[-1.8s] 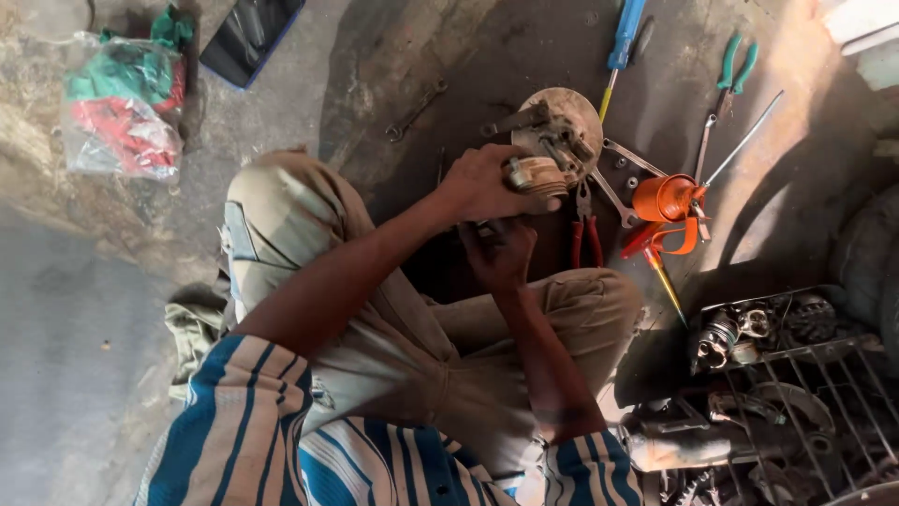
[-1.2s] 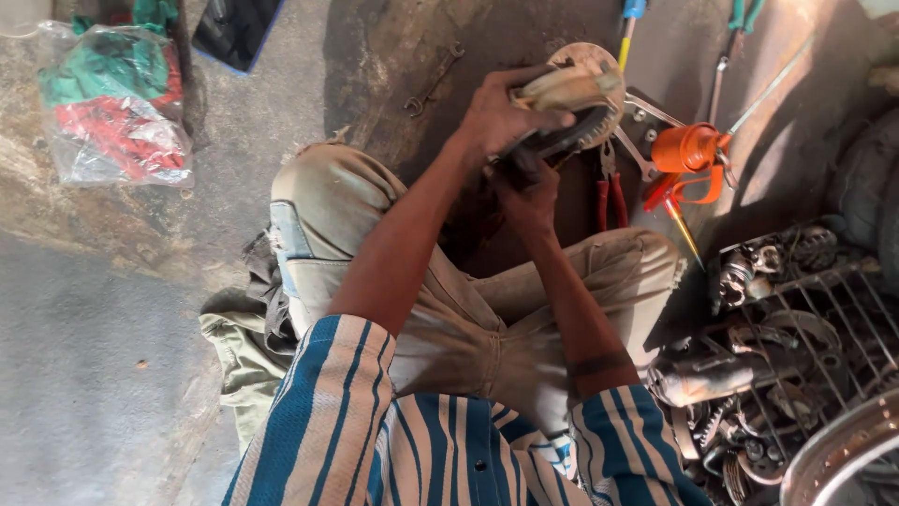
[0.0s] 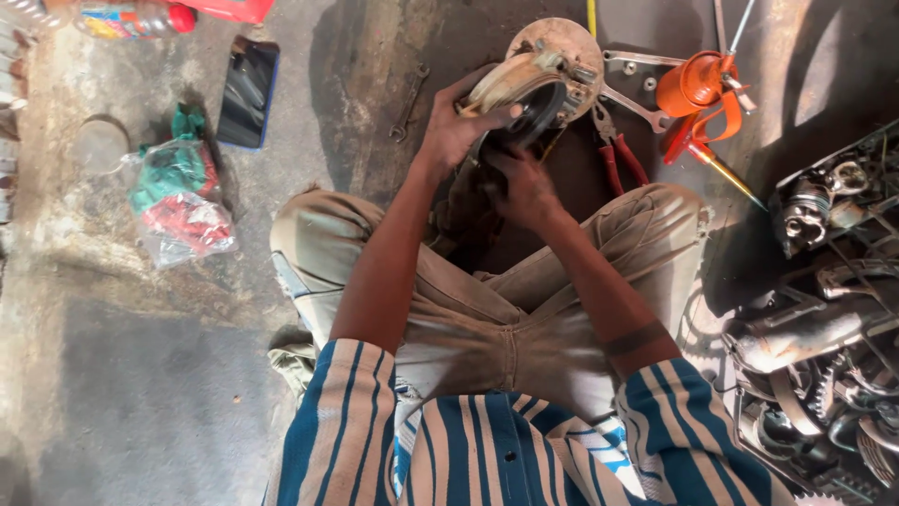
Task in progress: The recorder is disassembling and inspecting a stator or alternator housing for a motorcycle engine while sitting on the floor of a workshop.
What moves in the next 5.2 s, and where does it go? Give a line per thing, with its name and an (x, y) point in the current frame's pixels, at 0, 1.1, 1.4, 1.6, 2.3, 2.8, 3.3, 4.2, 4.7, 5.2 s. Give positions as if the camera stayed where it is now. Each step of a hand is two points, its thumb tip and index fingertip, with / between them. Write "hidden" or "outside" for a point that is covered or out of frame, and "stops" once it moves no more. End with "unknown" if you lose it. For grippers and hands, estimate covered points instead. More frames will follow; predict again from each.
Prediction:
round silver stator housing: (523, 98) (523, 91) (527, 90) (527, 88) (520, 107) (548, 98) (557, 64) (548, 61) (539, 94) (578, 98)
left hand: (517, 115)/(499, 69) (526, 110)/(493, 70) (528, 111)/(496, 84) (528, 114)/(498, 81) (498, 160)/(548, 119) (518, 140)/(560, 115) (513, 120)/(517, 49) (561, 59)/(515, 15) (556, 87)/(500, 42) (547, 142)/(520, 34)
right hand: (497, 181)/(489, 152) (501, 154)/(496, 140) (509, 172)/(500, 146) (502, 165)/(497, 152) (592, 90)/(551, 89) (576, 103)/(582, 83) (574, 95)/(619, 50) (584, 91)/(603, 74) (564, 127)/(584, 98) (659, 110)/(673, 104)

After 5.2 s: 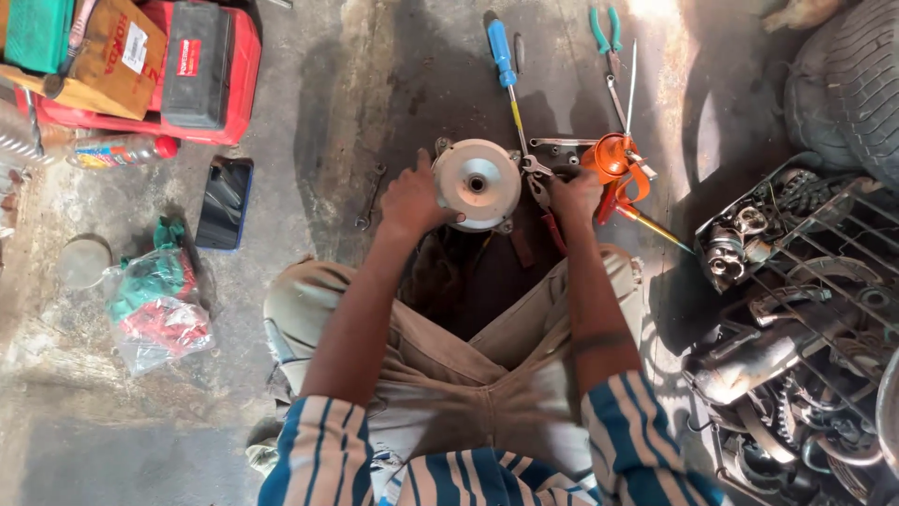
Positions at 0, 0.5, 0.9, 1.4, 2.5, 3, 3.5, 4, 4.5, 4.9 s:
round silver stator housing: (476, 183) (453, 195) (454, 196) (455, 195) stops
small steel nut: (555, 150) (533, 152) (515, 154) (491, 156) stops
right hand: (549, 176)/(558, 169) (524, 175)/(516, 160) (529, 177)/(521, 165) (494, 166)/(492, 144) (493, 162)/(495, 150) (488, 160)/(498, 146) (534, 145)/(531, 135) (533, 151)/(535, 145) (516, 167)/(515, 161) (520, 170)/(519, 157)

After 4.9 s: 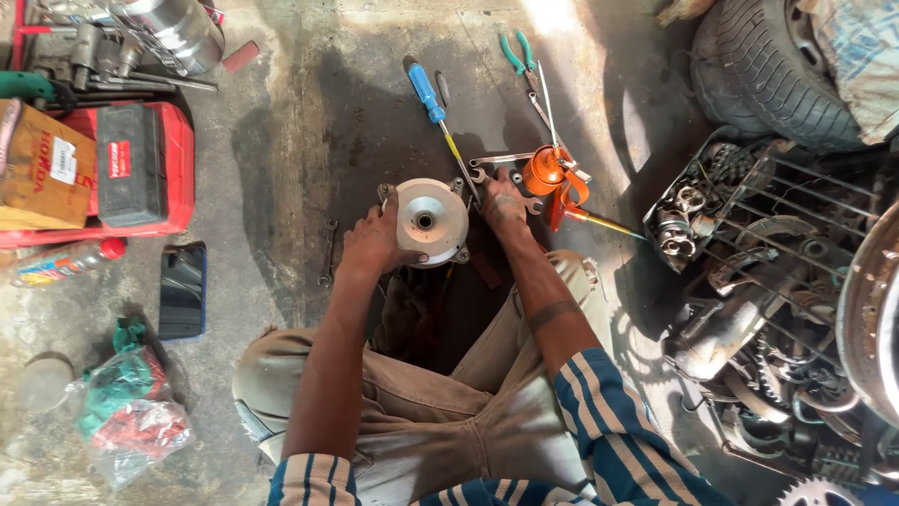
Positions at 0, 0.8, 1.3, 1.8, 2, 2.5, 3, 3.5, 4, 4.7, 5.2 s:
round silver stator housing: (424, 221) (426, 221) (428, 229) (425, 226) (421, 228) (422, 228) (422, 229) (420, 228) (411, 237) (417, 233) (417, 233)
small steel nut: (517, 177) hidden hidden (465, 249) (461, 257) (463, 259) (462, 258) (461, 257) hidden hidden hidden
left hand: (425, 268)/(390, 188) (426, 266)/(392, 187) (402, 180)/(427, 189) (406, 210)/(414, 199) (401, 210)/(408, 196) (402, 206)/(405, 191) (406, 203)/(404, 189) (404, 199)/(402, 186) (376, 176)/(405, 189) (324, 163)/(342, 183) (333, 161)/(346, 179)
right hand: (489, 198)/(487, 186) (504, 187)/(505, 185) (440, 211)/(436, 189) (472, 257)/(467, 238) (465, 269)/(461, 251) (465, 269)/(462, 251) (461, 268)/(466, 253) (456, 272)/(468, 251) (406, 237)/(386, 214) (390, 199)/(390, 190) (385, 198)/(392, 193)

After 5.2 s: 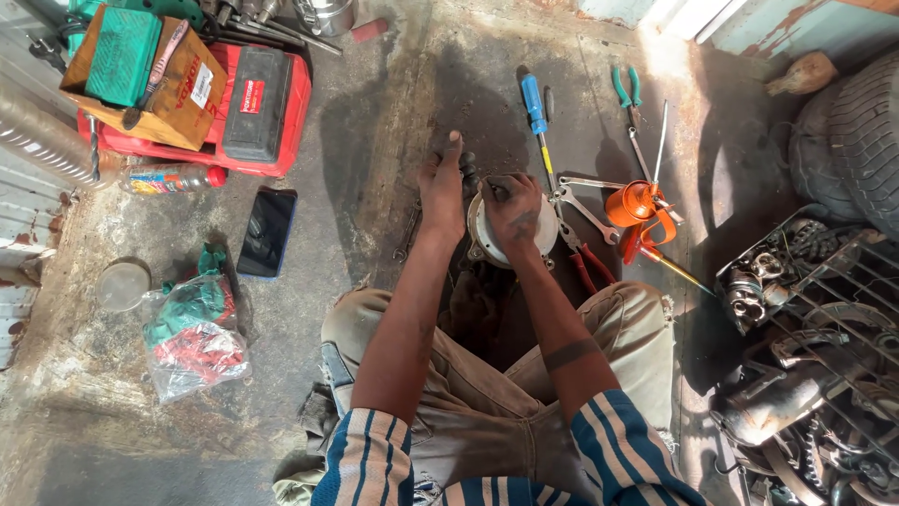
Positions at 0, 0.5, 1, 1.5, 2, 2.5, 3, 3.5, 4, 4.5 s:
round silver stator housing: (510, 226) (510, 226) (510, 226) (510, 226) (510, 252) (518, 240) (517, 238) (520, 239) (517, 224) (511, 220)
left hand: (455, 137)/(460, 157) (458, 139)/(459, 159) (461, 142)/(464, 161) (471, 150)/(469, 162) (508, 190)/(496, 191) (512, 232)/(484, 204) (512, 230)/(482, 201) (517, 228)/(485, 201) (501, 197)/(484, 191) (498, 205)/(474, 196)
right hand: (483, 185)/(491, 181) (482, 181)/(492, 171) (482, 179)/(505, 188) (490, 182)/(502, 176) (499, 244)/(501, 224) (486, 283)/(479, 266) (480, 278)/(488, 264) (536, 243)/(542, 235) (535, 236)/(541, 226) (537, 227)/(541, 220)

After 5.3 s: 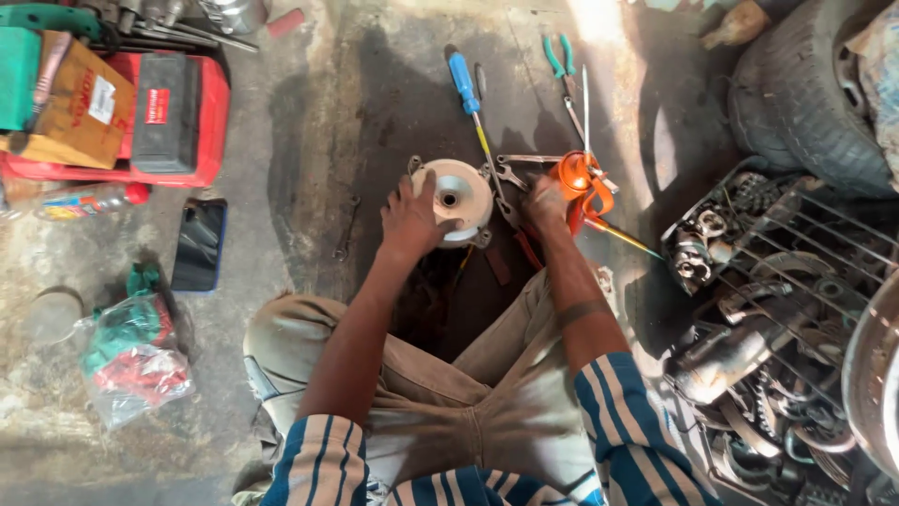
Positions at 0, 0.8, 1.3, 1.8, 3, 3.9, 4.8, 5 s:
round silver stator housing: (449, 200) (438, 199) (433, 201) (438, 203) (428, 201) (431, 198) stops
large open-end wrench: (525, 187) (523, 209) (530, 199) (540, 209) (475, 274) (506, 230) (512, 218) (508, 221)
left hand: (460, 224)/(428, 169) (474, 251)/(473, 207) (470, 235)/(462, 188) (456, 228)/(467, 188) (462, 238)/(468, 195) (459, 239)/(447, 168) (450, 205)/(369, 167) (445, 203)/(375, 163)
right hand: (528, 185)/(533, 174) (543, 198)/(532, 201) (552, 184)/(555, 180) (557, 205)/(555, 198) (471, 252)/(477, 254) (498, 215)/(507, 198) (508, 215)/(478, 180) (506, 218)/(476, 186)

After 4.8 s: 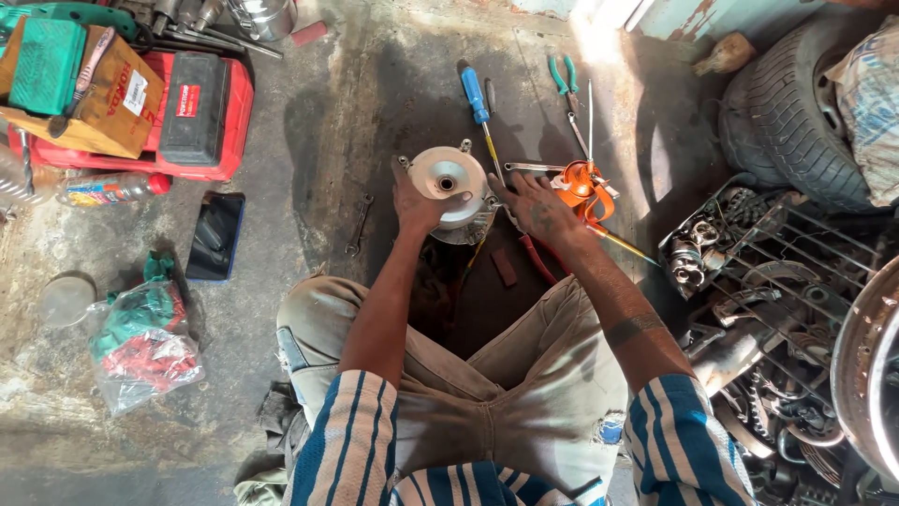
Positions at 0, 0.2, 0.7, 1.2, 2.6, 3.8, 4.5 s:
large open-end wrench: (527, 207) (523, 209) (488, 247) (531, 207) (532, 215) (509, 244) (529, 215)
right hand: (520, 208)/(493, 174) (518, 210)/(491, 179) (492, 221)/(496, 202) (518, 206)/(503, 183) (531, 207)/(497, 188) (499, 221)/(507, 213) (525, 204)/(494, 188)

